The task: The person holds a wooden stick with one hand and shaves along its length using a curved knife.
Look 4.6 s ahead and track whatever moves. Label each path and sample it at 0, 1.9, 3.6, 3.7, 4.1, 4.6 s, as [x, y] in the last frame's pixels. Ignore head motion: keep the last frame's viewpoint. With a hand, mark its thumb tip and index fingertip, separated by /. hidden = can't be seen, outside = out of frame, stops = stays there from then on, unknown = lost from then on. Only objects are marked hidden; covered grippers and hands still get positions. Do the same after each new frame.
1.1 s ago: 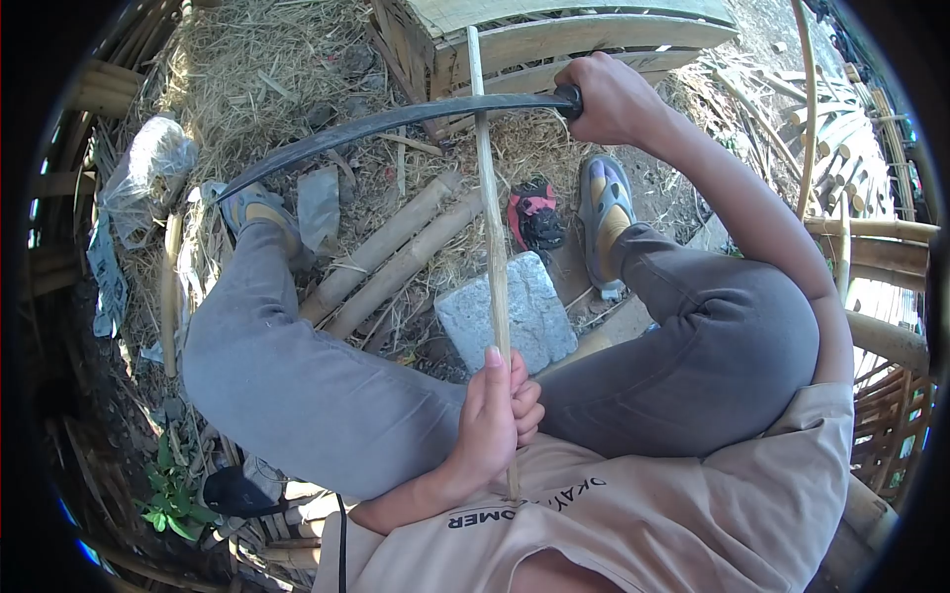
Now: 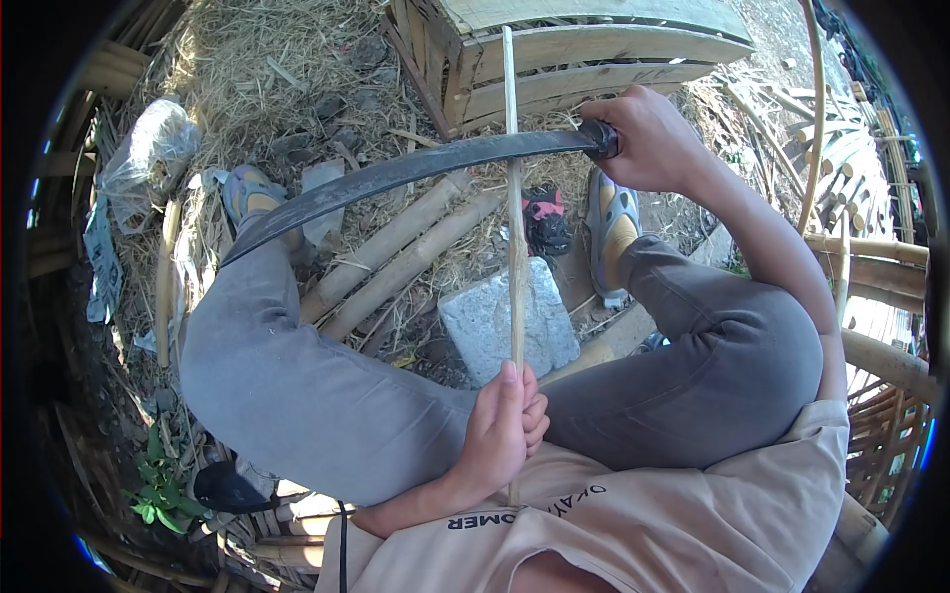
long wooden stick: [517, 264] hidden hidden [487, 320] [449, 315] [518, 265]
long curved knife: [423, 163] [411, 97] hidden hidden outside hidden
right hand: [611, 147]/[599, 134] [603, 103]/[596, 90] unknown

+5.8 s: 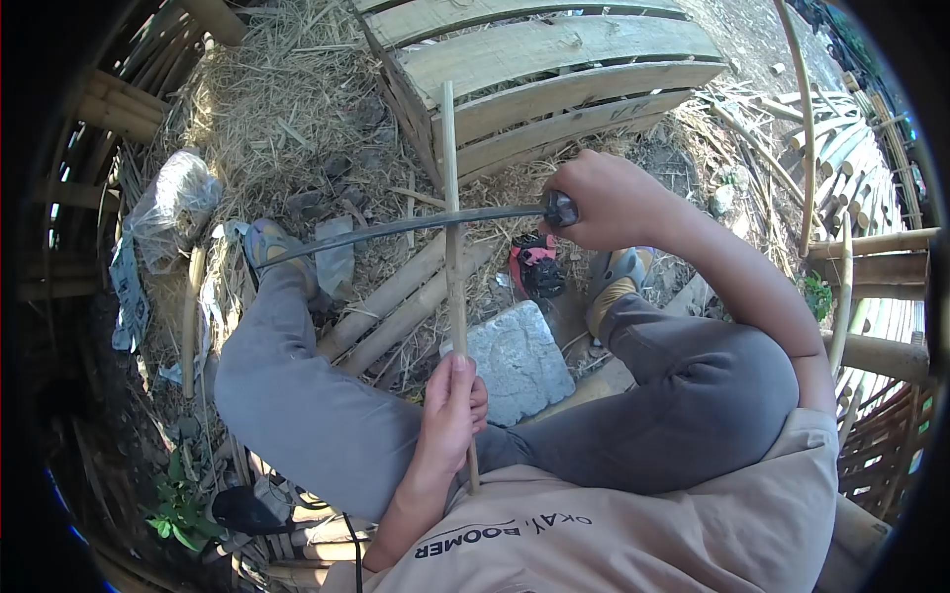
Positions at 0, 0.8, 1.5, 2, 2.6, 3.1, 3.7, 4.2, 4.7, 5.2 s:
long wooden stick: [456, 285] [464, 306] [480, 295] [492, 282] [489, 288] stops
long curved knife: [408, 224] [447, 222] [380, 244] [390, 241] [398, 228] [398, 217] [442, 117] [392, 250] [450, 114] [397, 253]
left hand: [459, 352]/[473, 379] [458, 351]/[483, 372] [472, 353]/[497, 386] [483, 346]/[505, 382] [481, 351]/[500, 389] [476, 354]/[498, 390] [473, 355]/[495, 393] [475, 359]/[498, 397] stops
right hand: [557, 224]/[568, 210] [588, 208]/[588, 201] [515, 246]/[544, 232] [551, 250]/[549, 235] [559, 216]/[557, 204] [564, 200]/[562, 191] [582, 168]/[574, 158] [553, 223]/[547, 207] [590, 159]/[585, 146] [558, 227]/[546, 209]

